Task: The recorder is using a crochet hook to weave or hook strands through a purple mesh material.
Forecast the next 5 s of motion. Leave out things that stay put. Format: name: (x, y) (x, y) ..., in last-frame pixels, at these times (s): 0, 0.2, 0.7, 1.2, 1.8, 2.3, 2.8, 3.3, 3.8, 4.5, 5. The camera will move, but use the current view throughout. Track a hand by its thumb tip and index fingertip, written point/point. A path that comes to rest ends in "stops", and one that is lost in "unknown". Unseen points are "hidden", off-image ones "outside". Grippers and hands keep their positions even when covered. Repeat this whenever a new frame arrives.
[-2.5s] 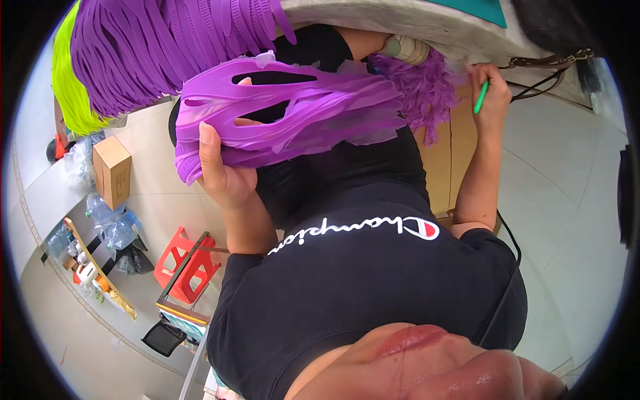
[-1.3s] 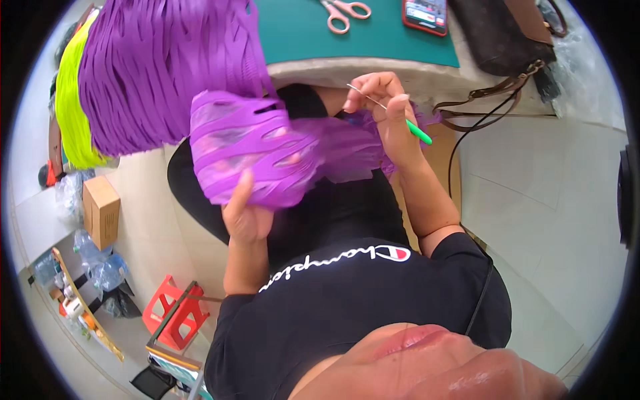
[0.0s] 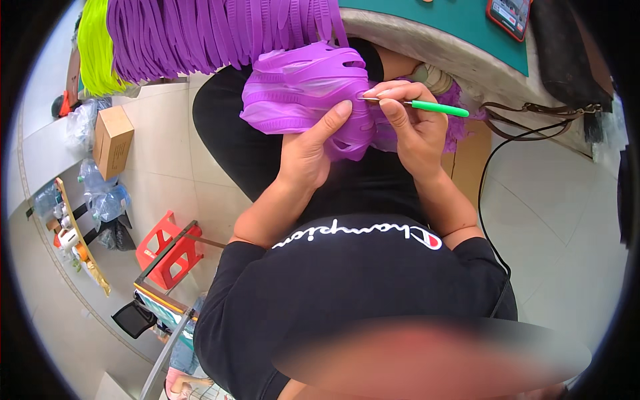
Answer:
green-handled crochet hook: (428, 106) (428, 110) (482, 105) (422, 95) (422, 99) (402, 114) (427, 101) (412, 132) (502, 119) (552, 145) (562, 120)
left hand: (347, 104)/(335, 76) (348, 105)/(333, 75) (313, 92)/(301, 67) (337, 96)/(329, 70) (341, 98)/(328, 70) (344, 107)/(328, 76) (336, 98)/(325, 68) (335, 97)/(325, 69) (313, 96)/(308, 68) (215, 92)/(240, 71) (262, 103)/(268, 79)
right hand: (387, 103)/(384, 97) (381, 103)/(382, 97) (449, 82)/(445, 79) (373, 87)/(370, 82) (376, 89)/(373, 83) (357, 96)/(360, 90) (379, 90)/(381, 83) (365, 106)/(368, 94) (478, 80)/(482, 78) (534, 136)/(529, 137) (540, 87)/(535, 82)

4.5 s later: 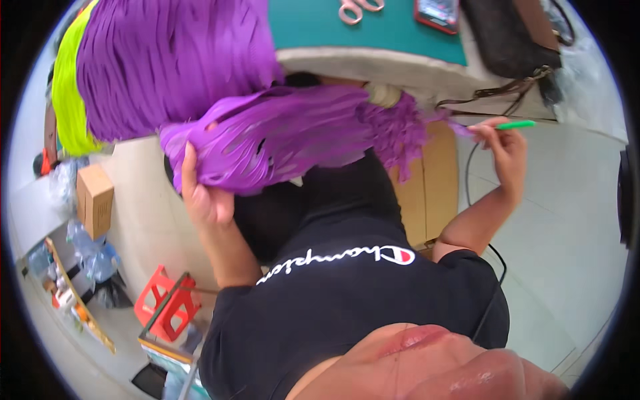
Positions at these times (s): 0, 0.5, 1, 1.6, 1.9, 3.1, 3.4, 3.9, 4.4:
purple rubber mesh sheet: (265, 138) (265, 145) (299, 146) (282, 141) (284, 136) (272, 136) (276, 131) (284, 137) (272, 132)
green-handled crochet hook: (508, 126) (510, 99) outside (476, 4) (504, 23) (366, 124) (371, 133) (420, 111) (374, 114)
left hand: (182, 150)/(201, 126) (224, 155)/(226, 131) (274, 180)/(289, 131) (243, 158)/(266, 134) (232, 147)/(263, 121) (295, 141)/(285, 115) (300, 138)/(288, 111) (279, 145)/(266, 121) (296, 133)/(285, 112)
right hand: (488, 124)/(484, 127) (482, 76)/(476, 72) outside outside outside (335, 127)/(334, 122) (329, 130)/(334, 125) (381, 104)/(383, 101) (343, 117)/(340, 114)

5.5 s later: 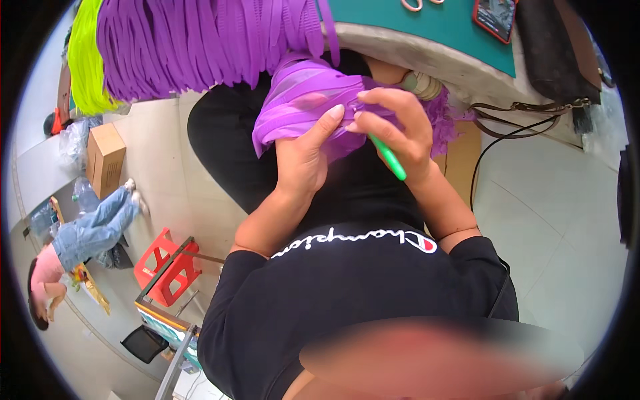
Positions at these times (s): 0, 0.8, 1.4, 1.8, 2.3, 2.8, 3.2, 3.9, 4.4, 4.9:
purple rubber mesh sheet: (312, 103) (323, 110) (314, 115) (306, 115) (308, 114) (322, 117) (316, 114) (317, 121) (312, 120) (296, 119)
green-handled crochet hook: (384, 152) (424, 119) (420, 112) (407, 123) (424, 108) (396, 118) (396, 124) (510, 70) (511, 62) (398, 146)
left hand: (338, 111)/(324, 90) (333, 111)/(325, 91) (326, 102)/(327, 93) (322, 102)/(321, 96) (318, 101)/(315, 88) (347, 136)/(339, 98) (317, 120)/(316, 97) (334, 128)/(323, 103) (335, 126)/(327, 103) (325, 114)/(321, 101)
right hand: (357, 124)/(362, 113) (388, 113)/(391, 110) (386, 112)/(385, 106) (367, 113)/(373, 109) (392, 92)/(385, 90) (357, 113)/(378, 107) (357, 118)/(383, 115) (490, 31)/(475, 23) (482, 33)/(463, 28) (358, 133)/(360, 123)

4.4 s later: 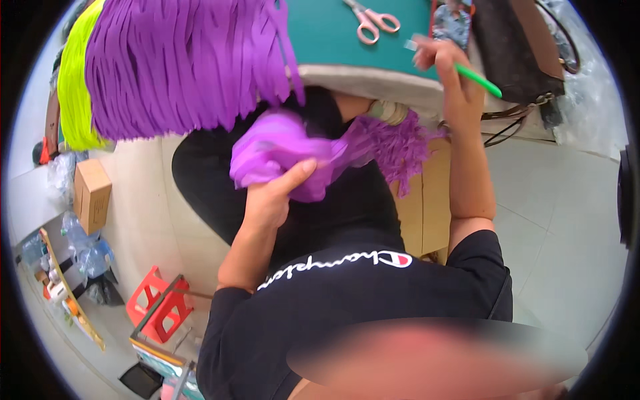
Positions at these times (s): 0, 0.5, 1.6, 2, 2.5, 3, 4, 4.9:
purple rubber mesh sheet: (287, 153) (273, 153) (286, 148) (286, 149) (283, 148) (281, 152) (265, 165) (295, 177)
green-handled crochet hook: (470, 76) (366, 170) (379, 124) (381, 128) (371, 120) (378, 150) (493, 150) (480, 101)
left hand: (309, 157)/(300, 136) (298, 146)/(295, 134) (325, 165)/(317, 145) (313, 146)/(311, 130) (327, 169)/(324, 157) (326, 164)/(316, 124) (217, 192)/(228, 163) (293, 220)/(298, 183)
right hand: (440, 54)/(423, 51) (329, 162)/(330, 152) (324, 133)/(355, 129) (329, 126)/(358, 129) (322, 124)/(351, 124) (326, 143)/(357, 142) (467, 125)/(483, 135) (469, 69)/(456, 55)

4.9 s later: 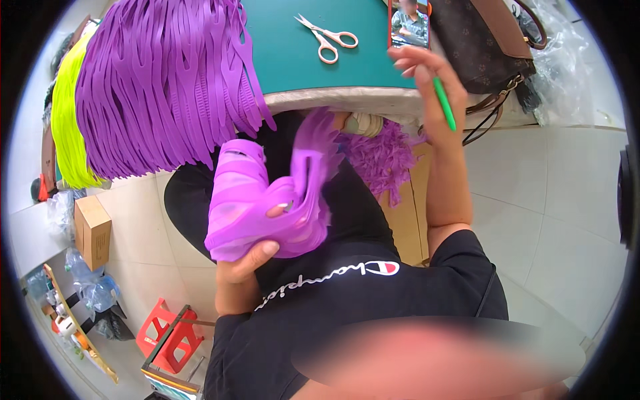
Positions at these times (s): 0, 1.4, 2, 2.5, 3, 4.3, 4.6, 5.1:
purple rubber mesh sheet: (270, 200) (261, 184) (275, 187) (258, 183) (253, 193) hidden (247, 192) (249, 188)
green-handled crochet hook: (442, 98) (338, 149) (375, 154) (428, 127) (329, 149) (332, 194) (325, 187) (330, 149)
left hand: (273, 240)/(274, 205) (291, 190)/(261, 144) (290, 200)/(258, 153) (272, 191)/(246, 146) (276, 188)/(252, 153) unknown
right hand: (424, 68)/(412, 57) (307, 160)/(307, 157) (343, 137)/(346, 136) (400, 128)/(397, 123) (302, 163)/(298, 158) (294, 187)/(296, 176) (291, 182)/(291, 175) (296, 148)/(296, 146)

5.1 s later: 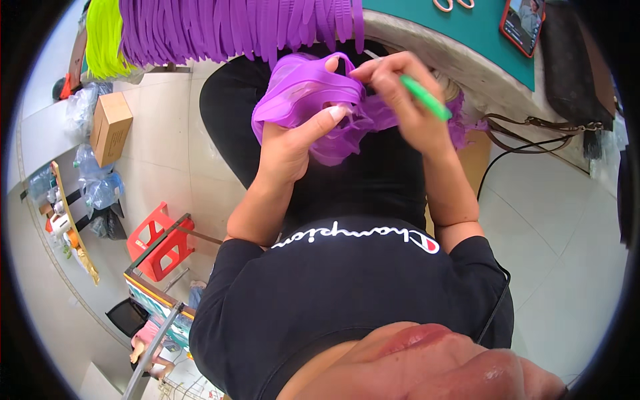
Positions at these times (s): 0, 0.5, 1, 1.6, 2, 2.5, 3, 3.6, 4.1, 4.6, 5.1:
green-handled crochet hook: (419, 93) (395, 125) (425, 115) (401, 138) (483, 128) (578, 213) (402, 145) (523, 152) (461, 155) (421, 120) (491, 117)
left hand: (342, 113)/(329, 64) (346, 116)/(328, 78) (350, 128)/(342, 99) (325, 89)/(330, 86) (270, 86)/(280, 80) (239, 79)/(247, 77) (294, 86)/(305, 84) (241, 89)/(252, 74) (331, 121)/(310, 70) (337, 119)/(320, 74) (327, 117)/(305, 70)
right hand: (382, 77)/(381, 75) (357, 104)/(380, 109) (369, 104)/(400, 106) (356, 119)/(388, 120) (465, 92)/(474, 102) (588, 182)/(583, 196) (358, 129)/(391, 129) (523, 124)/(528, 138) (466, 138)/(411, 123) (370, 114)/(369, 105) (457, 73)/(461, 69)

